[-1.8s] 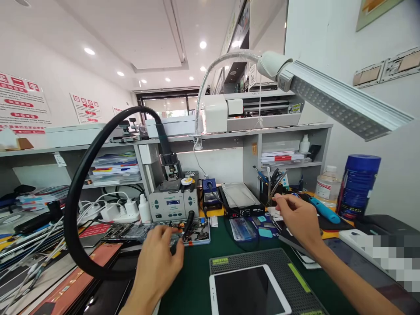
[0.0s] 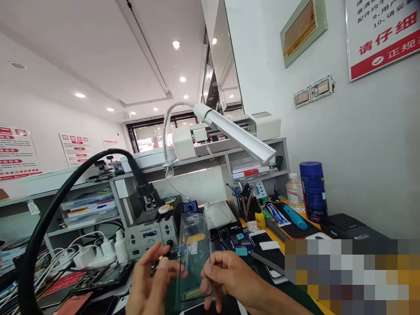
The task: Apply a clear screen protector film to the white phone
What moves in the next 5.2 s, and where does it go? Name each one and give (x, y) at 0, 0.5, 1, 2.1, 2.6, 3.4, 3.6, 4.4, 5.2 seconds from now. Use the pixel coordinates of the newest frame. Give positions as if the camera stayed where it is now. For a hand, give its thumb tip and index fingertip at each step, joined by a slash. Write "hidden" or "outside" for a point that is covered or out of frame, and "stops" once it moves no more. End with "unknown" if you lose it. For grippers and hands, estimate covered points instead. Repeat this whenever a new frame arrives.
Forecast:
clear glass screen protector with black border: (194, 256) (185, 268) (184, 255) (192, 260) (194, 260) (201, 257) (202, 254) (192, 258) (195, 264)
clear plastic backing film: (194, 255) (185, 268) (184, 255) (194, 260) (195, 260) (198, 263) (197, 264) (176, 279) (134, 289)
left hand: (168, 255)/(160, 243) (184, 260)/(193, 257) (173, 254)/(174, 259) (179, 257)/(182, 265) (180, 271)/(192, 270) (189, 274)/(190, 278) (187, 270)/(188, 273) (160, 286)/(155, 297) (112, 297)/(105, 310)
right hand: (201, 264)/(204, 278) (203, 286)/(198, 297) (207, 255)/(209, 243) (205, 283)/(202, 257) (199, 284)/(200, 250) (200, 286)/(199, 253) (200, 281)/(200, 251) (200, 287)/(199, 255) (203, 284)/(199, 257)

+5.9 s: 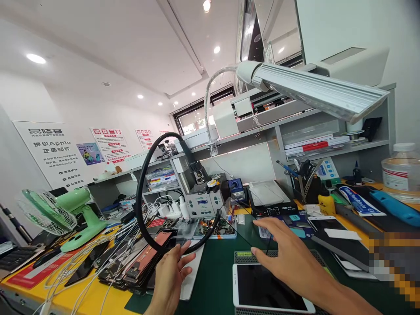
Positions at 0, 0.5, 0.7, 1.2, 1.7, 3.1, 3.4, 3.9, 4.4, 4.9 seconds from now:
clear glass screen protector with black border: (247, 227) (247, 227) (247, 229) (252, 244) (258, 264) (252, 254) (253, 255) (253, 247) (256, 259) (262, 278)
clear plastic backing film: (186, 234) (195, 229) stops
left hand: (182, 244)/(182, 244) (192, 244)/(191, 246) (196, 250)/(197, 253) (207, 269)/(209, 265) (235, 284)/(235, 240) (230, 267)/(229, 234) (230, 271)/(230, 236) (228, 265)/(227, 233) (233, 276)/(233, 241) (236, 295)/(239, 249)
right hand: (256, 244)/(252, 224) (257, 244)/(253, 222) (258, 246)/(252, 221) (266, 264)/(252, 225) (289, 285)/(260, 237) (281, 263)/(269, 229) (282, 263)/(268, 231) (281, 237)/(273, 219) (287, 278)/(271, 239) (306, 295)/(282, 252)

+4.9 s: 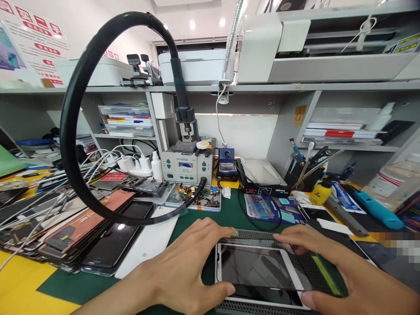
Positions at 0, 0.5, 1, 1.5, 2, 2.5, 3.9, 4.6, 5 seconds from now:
left hand: (226, 294)/(235, 233) (227, 301)/(239, 239) (225, 305)/(238, 246) (210, 263)/(225, 244) (213, 269)/(223, 252) (215, 279)/(222, 254) (211, 268)/(222, 252) stops
right hand: (304, 291)/(280, 240) (301, 293)/(277, 244) (299, 293)/(274, 247) (300, 295)/(273, 248) (299, 295)/(273, 253) (299, 297)/(274, 257) (297, 292)/(275, 259) stops

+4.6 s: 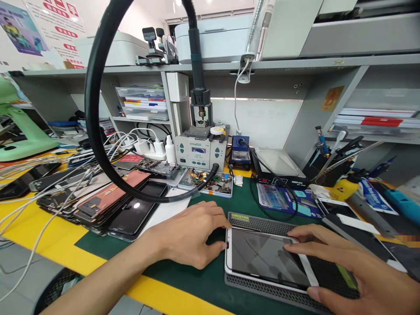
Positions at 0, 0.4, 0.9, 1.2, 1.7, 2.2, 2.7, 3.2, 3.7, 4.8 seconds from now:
left hand: (222, 246)/(235, 235) (222, 245)/(235, 235) (223, 241)/(235, 238) (228, 258)/(234, 237) (228, 262)/(234, 236) (228, 264)/(234, 237) (228, 263)/(233, 238) (229, 262)/(232, 238) (230, 266)/(233, 238) (233, 271)/(234, 236)
right hand: (307, 280)/(287, 248) (307, 280)/(286, 247) (307, 281)/(285, 248) (305, 277)/(284, 247) (306, 277)/(285, 247) (306, 280)/(285, 251) (309, 286)/(287, 249) (311, 288)/(290, 249) (308, 285)/(287, 248) (306, 285)/(286, 250)

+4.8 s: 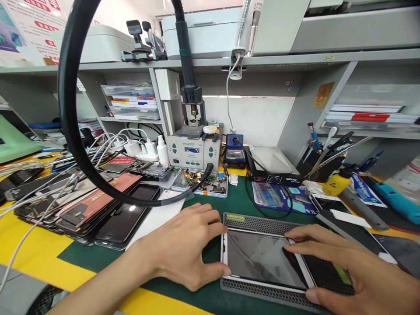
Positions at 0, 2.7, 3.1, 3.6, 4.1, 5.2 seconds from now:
left hand: (229, 275)/(229, 238) (228, 267)/(228, 243) (228, 269)/(231, 240) (228, 269)/(233, 239) (227, 261)/(231, 242) (229, 266)/(236, 229)
right hand: (302, 284)/(282, 249) (313, 277)/(287, 237) (309, 277)/(285, 236) (310, 280)/(285, 238) (309, 272)/(284, 235) (305, 277)/(281, 233)

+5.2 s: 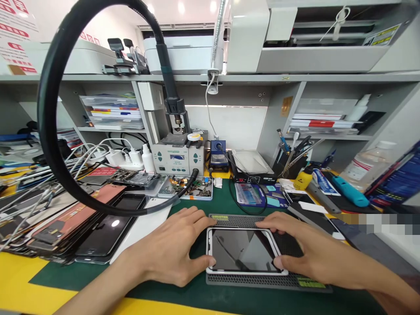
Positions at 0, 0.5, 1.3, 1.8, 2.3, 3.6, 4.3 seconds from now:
left hand: (213, 260)/(219, 227) (214, 260)/(218, 232) (212, 262)/(214, 236) (211, 264)/(212, 238) (211, 266)/(212, 238) (205, 245)/(213, 241) (194, 235)/(212, 239)
right hand: (276, 260)/(258, 226) (273, 264)/(256, 228) (266, 268)/(249, 225) (261, 274)/(248, 225) (251, 274)/(245, 227) (227, 271)/(219, 218) (207, 270)/(215, 224)

